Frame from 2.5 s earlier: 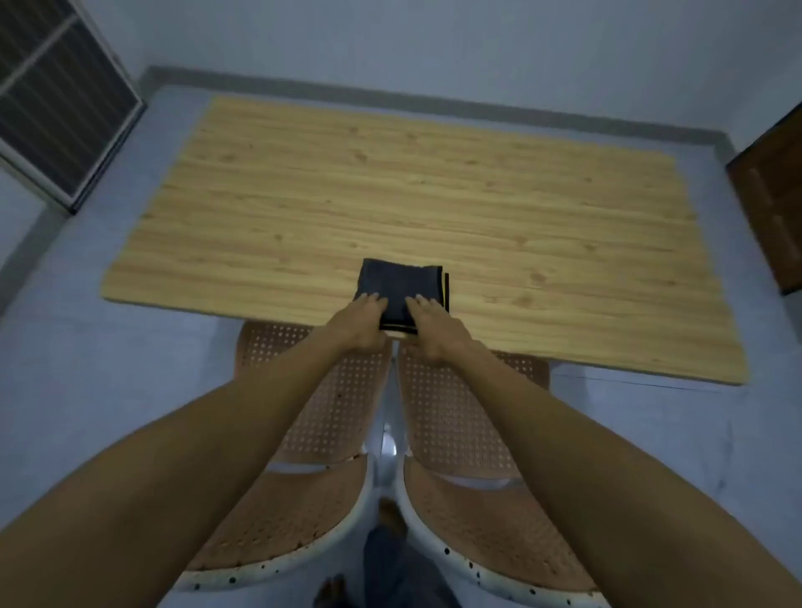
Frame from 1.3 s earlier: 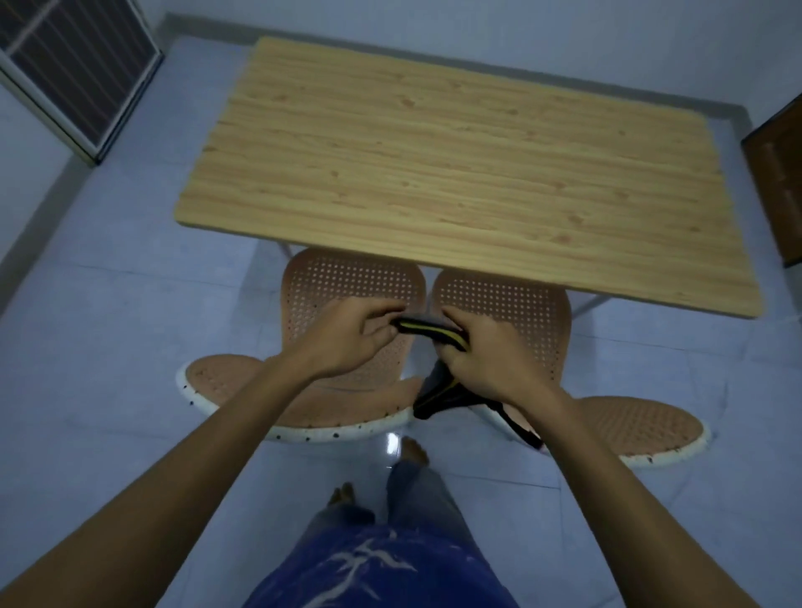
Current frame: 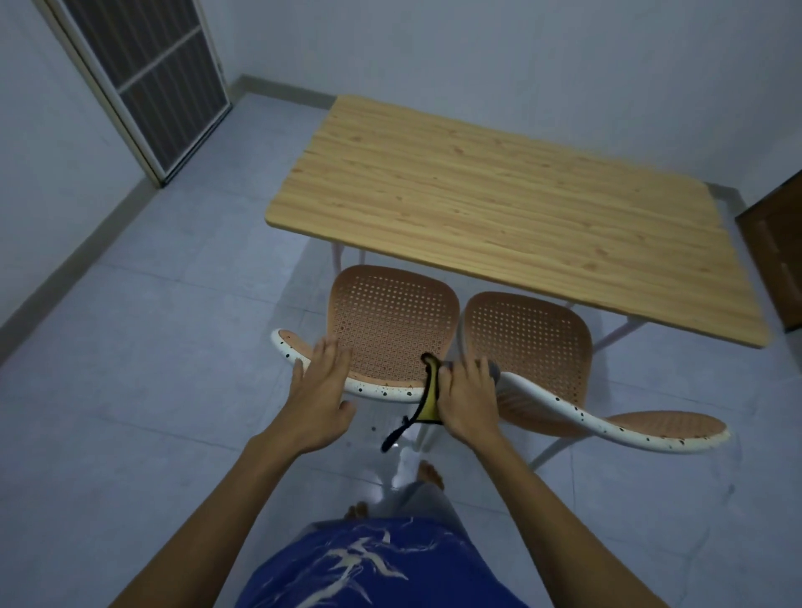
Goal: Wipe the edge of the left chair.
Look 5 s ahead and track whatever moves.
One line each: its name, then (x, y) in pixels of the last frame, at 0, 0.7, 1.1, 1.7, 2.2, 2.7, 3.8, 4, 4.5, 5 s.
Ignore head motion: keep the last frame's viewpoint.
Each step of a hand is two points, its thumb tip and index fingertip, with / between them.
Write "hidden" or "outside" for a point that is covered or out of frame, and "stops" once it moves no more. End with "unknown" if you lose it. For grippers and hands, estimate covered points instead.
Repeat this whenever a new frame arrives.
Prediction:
grey and yellow rag: (439, 390) (418, 383) (428, 385) (423, 383) (449, 386) (386, 388) (324, 372) (318, 362) (290, 341) (283, 333)
left hand: (347, 396)/(344, 340) (326, 410)/(313, 356) (326, 418)/(318, 366) (333, 417)/(322, 365) (341, 420)/(322, 363) (351, 416)/(326, 362) (252, 359)/(268, 320) (246, 359)/(269, 320) (240, 356)/(271, 324) (228, 350)/(255, 324)
right hand: (452, 362)/(451, 368) (402, 405)/(415, 367) (409, 399)/(423, 374) (402, 409)/(421, 379) (462, 379)/(466, 366) (386, 364)/(400, 381) (315, 354)/(322, 355) (291, 375)/(309, 346) (267, 351)/(276, 319) (274, 321)/(275, 338)

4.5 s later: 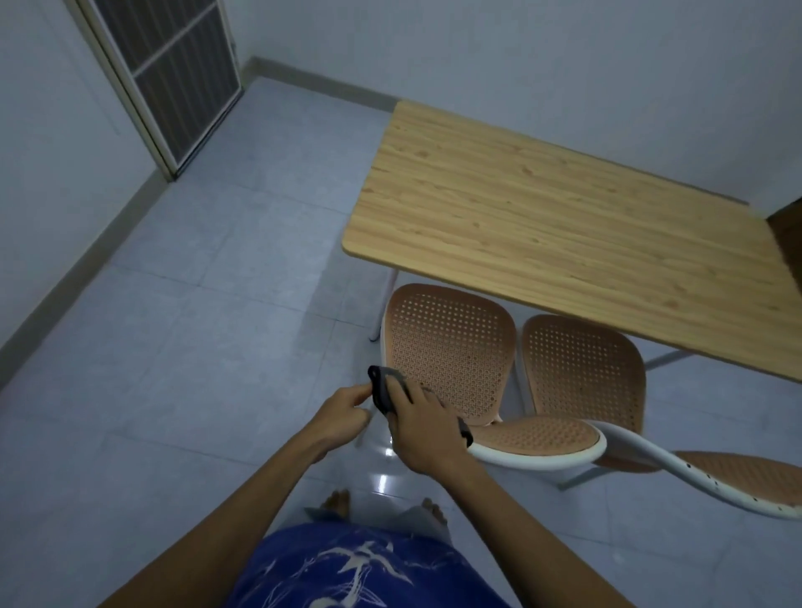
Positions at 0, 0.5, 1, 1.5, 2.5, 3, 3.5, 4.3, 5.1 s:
grey and yellow rag: (411, 401) (388, 384) (382, 385) (404, 398) (399, 399) (463, 436) (474, 444) (508, 437) (581, 433)
left hand: (362, 420)/(384, 379) (345, 412)/(362, 376) (346, 415)/(353, 377) (353, 415)/(363, 378) (364, 417)/(385, 411) (381, 434)/(392, 381) (372, 437)/(381, 383) (399, 443)/(407, 385) (530, 439)/(508, 413)
right hand: (389, 413)/(390, 375) (379, 372)/(379, 390) (371, 378)/(380, 395) (394, 418)/(389, 379) (385, 403)/(388, 376) (446, 449)/(457, 416) (479, 462)/(479, 422) (524, 443)/(520, 444) (582, 443)/(607, 432)

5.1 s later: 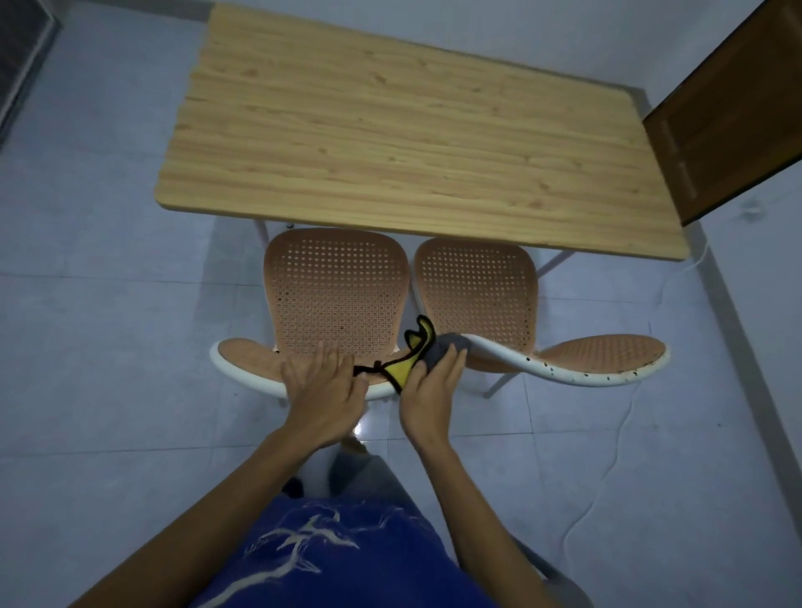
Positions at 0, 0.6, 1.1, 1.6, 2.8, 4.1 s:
grey and yellow rag: (425, 352) (430, 350) (427, 342) (395, 365) (332, 365) (230, 341)
left hand: (364, 370)/(352, 348) (362, 373)/(347, 357) (305, 352)/(301, 335) (288, 359)/(290, 352) (241, 361)/(216, 334) (168, 352)/(183, 347)
right hand: (423, 362)/(453, 345) (442, 343)/(426, 342) (405, 341)/(427, 348) (394, 352)/(397, 358) (342, 375)/(335, 372) (219, 328)/(225, 344)

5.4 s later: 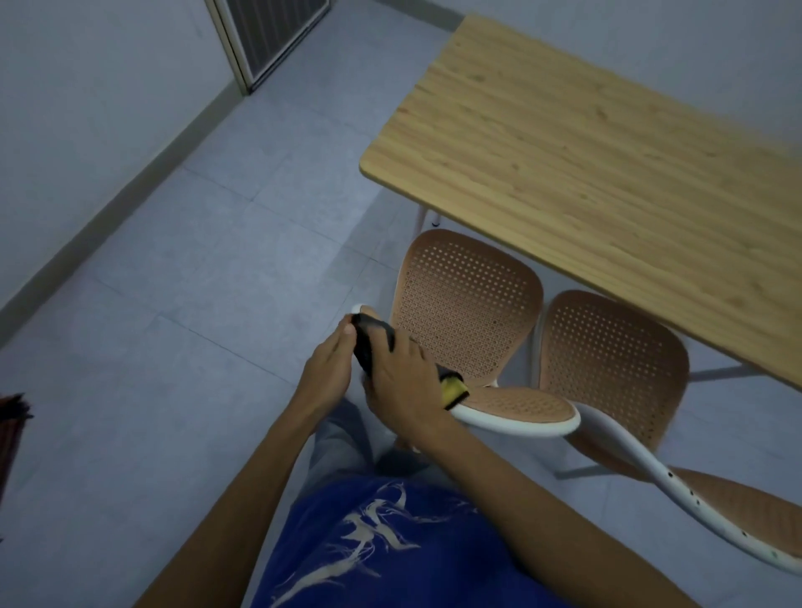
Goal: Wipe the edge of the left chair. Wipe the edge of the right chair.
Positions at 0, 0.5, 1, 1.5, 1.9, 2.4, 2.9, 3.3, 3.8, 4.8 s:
grey and yellow rag: (401, 360) (502, 412) (526, 417) (533, 415) (546, 417) (529, 393) (552, 344) (570, 298) (574, 289) (664, 321)
tan chair with white frame: (455, 338) (455, 338) (455, 338) (455, 338) (455, 338) (453, 334) (469, 298) (477, 275) (478, 276) (480, 263)
left hand: (350, 322)/(353, 311) (400, 355)/(391, 322) (408, 362)/(403, 353) (452, 380)/(438, 387) (438, 413)/(431, 374) (442, 389)/(444, 358) (469, 326)/(462, 300) (487, 280)/(481, 261) (495, 263)/(488, 249) (520, 294)/(529, 273)
right hand: (368, 373)/(373, 332) (472, 432)/(472, 386) (501, 428)/(503, 391) (546, 399)/(533, 390) (511, 436)/(520, 402) (531, 430)/(514, 382) (543, 377)/(534, 332) (558, 319)/(553, 280) (554, 309)/(553, 273) (681, 344)/(676, 305)

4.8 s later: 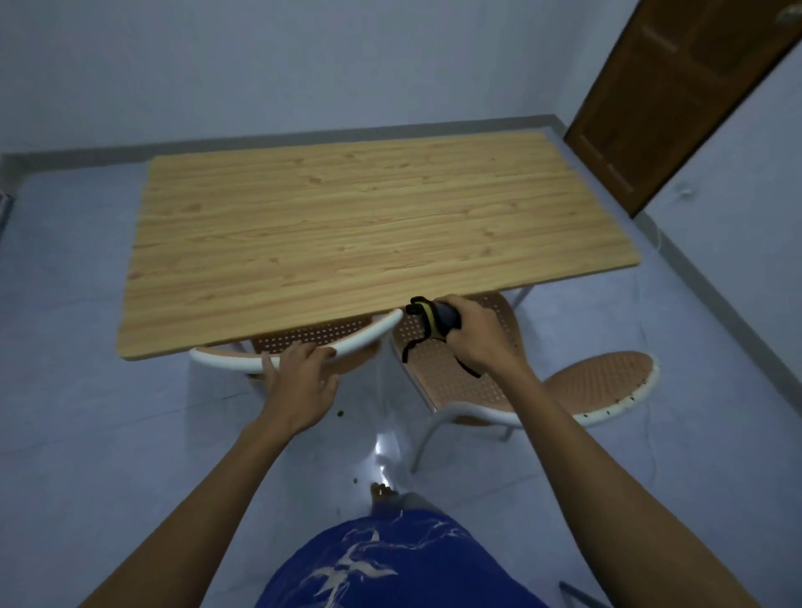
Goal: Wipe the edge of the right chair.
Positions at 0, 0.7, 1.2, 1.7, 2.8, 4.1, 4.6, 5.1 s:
grey and yellow rag: (437, 322) (507, 416) (508, 414) (507, 416) (551, 415) (611, 397) (629, 387) (643, 389)
left hand: (334, 375)/(331, 352) (454, 415)/(468, 399) (483, 435)/(494, 390) (485, 447)/(490, 394) (534, 435)/(525, 388) (572, 402)/(562, 418) (576, 403)/(559, 413) (569, 403)/(557, 413)
right hand: (457, 331)/(437, 305) (501, 452)/(492, 406) (516, 401)/(523, 401) (512, 395)/(516, 404) (559, 425)/(559, 412) (629, 397)/(645, 375) (615, 397)/(619, 375) (631, 385)/(653, 369)

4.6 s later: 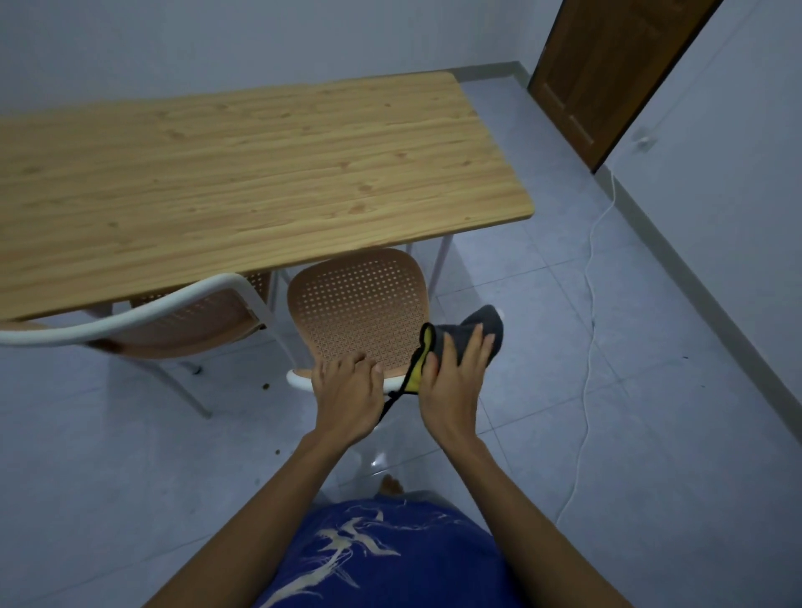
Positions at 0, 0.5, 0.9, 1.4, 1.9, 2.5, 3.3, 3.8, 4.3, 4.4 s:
grey and yellow rag: (454, 345) (458, 346) (476, 334) (481, 328) (474, 334) (475, 318) (485, 325) (465, 313) (481, 333) (475, 328)
left hand: (373, 364)/(376, 376) (374, 365)/(378, 377) (374, 366)/(377, 379) (375, 367)/(377, 378) (372, 366)/(378, 378) (443, 327)/(445, 351) (444, 336)/(436, 347) stops
right hand: (434, 356)/(448, 333) (439, 343)/(478, 324) (478, 323)/(502, 331) (485, 316)/(513, 322) (469, 326)/(512, 313) (471, 310)/(468, 322) (474, 317)/(475, 319) (463, 312)/(454, 320) (476, 328)/(494, 310) (477, 316)/(492, 303)

